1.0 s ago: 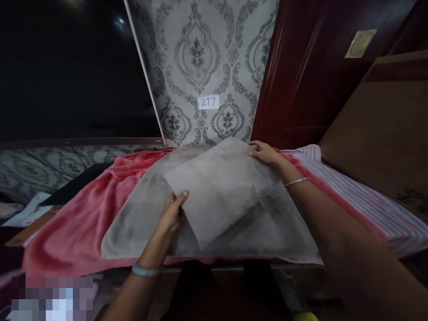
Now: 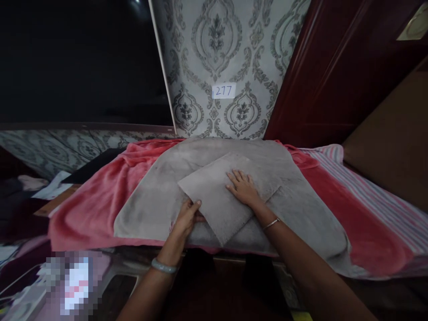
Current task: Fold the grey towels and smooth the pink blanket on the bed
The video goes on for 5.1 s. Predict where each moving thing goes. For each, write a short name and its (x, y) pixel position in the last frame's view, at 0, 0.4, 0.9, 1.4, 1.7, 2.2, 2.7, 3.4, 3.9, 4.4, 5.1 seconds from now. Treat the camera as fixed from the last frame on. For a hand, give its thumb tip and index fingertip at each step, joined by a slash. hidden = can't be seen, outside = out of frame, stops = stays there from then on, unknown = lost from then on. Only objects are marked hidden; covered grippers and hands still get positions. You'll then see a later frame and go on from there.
left hand: (204, 200)/(202, 197) (205, 200)/(202, 197) (198, 199)/(196, 186) (221, 191)/(216, 177) (221, 192)/(216, 177) (215, 189)/(211, 177) (212, 191)/(204, 177) (213, 192)/(205, 178) (232, 221)/(232, 201) (231, 221)/(233, 204) (186, 197)/(184, 197)
right hand: (227, 185)/(227, 174) (212, 197)/(210, 184) (218, 188)/(215, 177) (236, 170)/(237, 163) (232, 160)/(232, 155) (228, 162)/(228, 157) (229, 161)/(229, 157) (238, 162)/(237, 156) (263, 178)/(262, 170) (262, 183)/(262, 173) (271, 206)/(269, 202)

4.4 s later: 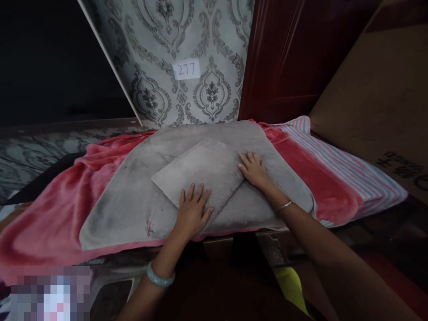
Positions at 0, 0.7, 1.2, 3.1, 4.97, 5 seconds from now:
small folded grey towel: (201, 180) (201, 180) (204, 178) (182, 191) (192, 190) (192, 190)
left hand: (210, 207)/(210, 190) (158, 194)/(157, 193) (180, 191)/(178, 186) (141, 202)/(142, 197) (189, 176)/(186, 163) (190, 177)/(187, 165)
right hand: (238, 165)/(238, 155) (246, 185)/(244, 182) (239, 189)/(239, 188) (233, 163)/(235, 155) (223, 182)/(224, 175) (223, 182)/(224, 175)

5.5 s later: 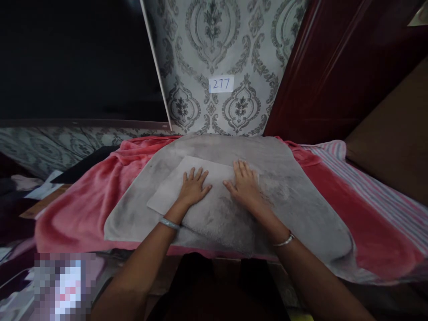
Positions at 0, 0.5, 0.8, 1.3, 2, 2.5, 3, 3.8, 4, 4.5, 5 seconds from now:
left hand: (210, 186)/(207, 172) (203, 182)/(197, 171) (178, 179)/(174, 173) (182, 167)/(178, 171) (188, 154)/(187, 158) (189, 158)/(185, 156) (197, 173)/(195, 164) (199, 195)/(197, 180) (198, 195)/(197, 180) (190, 194)/(189, 183) (164, 225)/(161, 219)
right hand: (224, 183)/(232, 166) (223, 190)/(229, 176) (223, 191)/(228, 177) (223, 191)/(229, 177) (223, 191)/(228, 177) (223, 190)/(228, 177) (223, 190)/(228, 177) (222, 205)/(228, 183) (220, 227)/(224, 202) stops

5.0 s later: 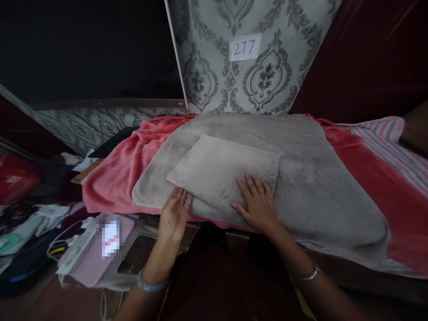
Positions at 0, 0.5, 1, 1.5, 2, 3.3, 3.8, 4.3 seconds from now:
small folded grey towel: (227, 174) (227, 174) (226, 165) (226, 173) (224, 172) (226, 169) (228, 177) (229, 169)
left hand: (180, 194)/(177, 189) (180, 195)/(178, 189) (196, 192)/(197, 189) (199, 180)/(198, 173) (202, 180)/(198, 170) (189, 158)/(187, 152) (199, 158)/(204, 153) unknown
right hand: (233, 201)/(238, 179) (242, 216)/(223, 196) (251, 182)/(232, 169) (248, 167)/(239, 164) (253, 150)/(250, 145) (250, 139)/(250, 138) (261, 164)/(258, 165) (258, 160)/(255, 151)

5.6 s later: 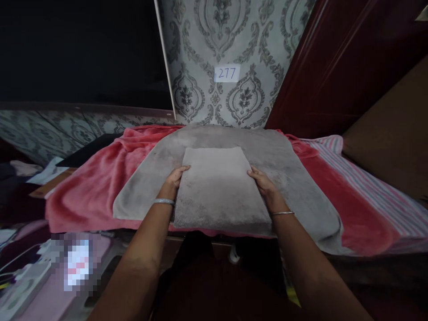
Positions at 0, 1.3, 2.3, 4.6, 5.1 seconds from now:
small folded grey towel: (218, 184) hidden (216, 188) (237, 156) (280, 195)
right hand: (246, 174)/(241, 165) (229, 172)/(229, 159) (210, 169)/(205, 160) (256, 166)/(254, 163) (311, 205)/(295, 188)

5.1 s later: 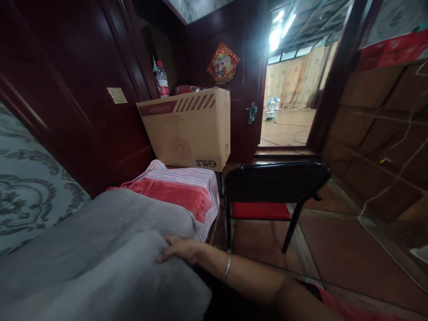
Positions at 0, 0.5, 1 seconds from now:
small folded grey towel: (127, 290) (234, 191) (273, 174)
right hand: (149, 266)/(143, 253) (273, 169)/(264, 158) (308, 155)/(302, 150)

